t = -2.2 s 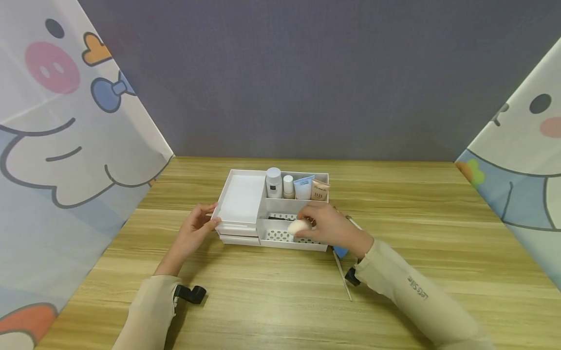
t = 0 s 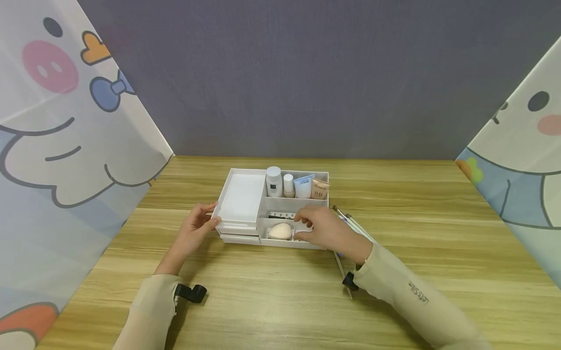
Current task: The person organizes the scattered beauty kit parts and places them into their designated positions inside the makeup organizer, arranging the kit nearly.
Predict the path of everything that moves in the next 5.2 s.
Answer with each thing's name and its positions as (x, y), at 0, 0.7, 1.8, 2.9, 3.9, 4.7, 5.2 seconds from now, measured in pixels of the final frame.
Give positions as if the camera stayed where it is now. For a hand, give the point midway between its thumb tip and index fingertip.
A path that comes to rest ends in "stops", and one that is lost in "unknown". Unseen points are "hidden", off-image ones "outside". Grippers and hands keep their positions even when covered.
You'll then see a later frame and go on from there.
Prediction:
blue makeup sponge: (342, 244) (342, 244) (342, 244) (342, 240) (338, 226) (323, 226) (313, 227)
right hand: (294, 234) (328, 232) (345, 242) (345, 243) (341, 230) (328, 234) (316, 237)

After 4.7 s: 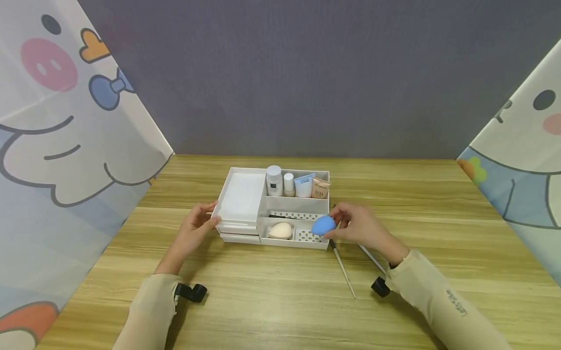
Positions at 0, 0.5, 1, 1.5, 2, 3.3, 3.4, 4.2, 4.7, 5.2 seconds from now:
blue makeup sponge: (323, 226) (313, 227) (309, 229) stops
right hand: (328, 233) (317, 237) (313, 240) (311, 240) (313, 238) (349, 217) (352, 217) (366, 226) (367, 231) (366, 231)

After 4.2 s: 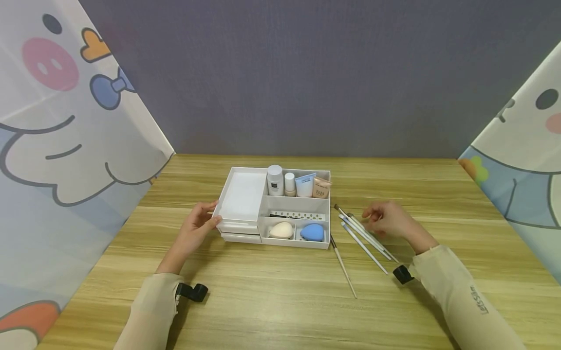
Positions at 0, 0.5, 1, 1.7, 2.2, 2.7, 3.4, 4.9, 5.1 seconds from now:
white makeup brush with gray bristles: (373, 237) (373, 237) (375, 235) (375, 234) (373, 232) (369, 226) (359, 221) (329, 200) (320, 198)
right hand: (368, 226) (368, 231) (367, 231) (369, 230) (368, 224) (367, 214) (360, 206) (331, 185) (322, 184)

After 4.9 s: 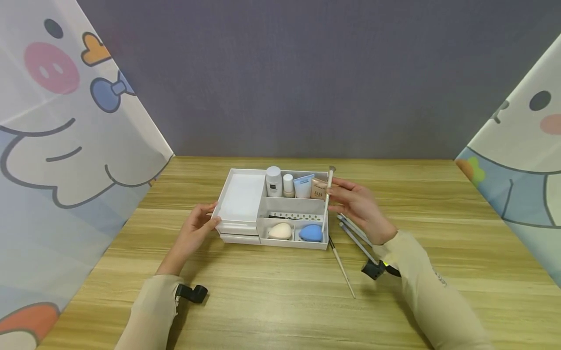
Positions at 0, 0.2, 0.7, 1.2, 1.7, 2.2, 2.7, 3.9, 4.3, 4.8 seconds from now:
white makeup brush with gray bristles: (327, 200) (318, 198) (300, 196) (282, 192) (269, 188) (254, 185) (241, 185) (229, 197) (232, 200) (233, 201)
right hand: (329, 185) (320, 185) (303, 182) (284, 178) (270, 173) (255, 170) (239, 171) (227, 180) stops

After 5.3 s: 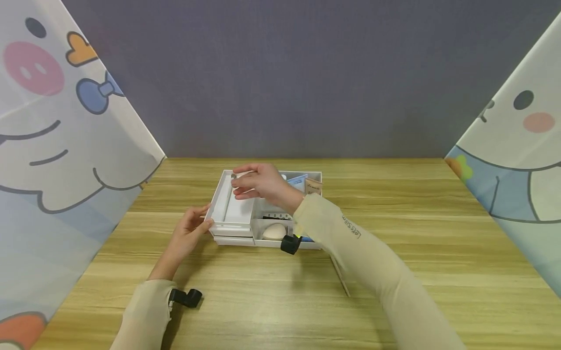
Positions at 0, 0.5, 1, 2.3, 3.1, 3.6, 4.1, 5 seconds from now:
right hand: (229, 178) (261, 172) (289, 168) (339, 201) (347, 218) (346, 223) (346, 224) (349, 221)

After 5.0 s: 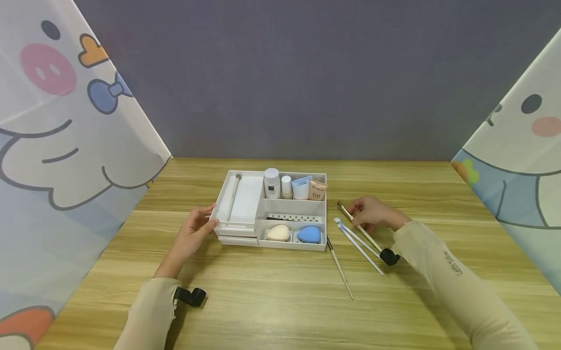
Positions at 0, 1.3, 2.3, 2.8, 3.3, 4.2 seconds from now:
cream makeup brush with brown bristles: (360, 227) (353, 215) (342, 198) (331, 192) (316, 190) (284, 189)
right hand: (353, 223) (353, 205) (345, 188) (335, 181) (320, 178) (286, 177)

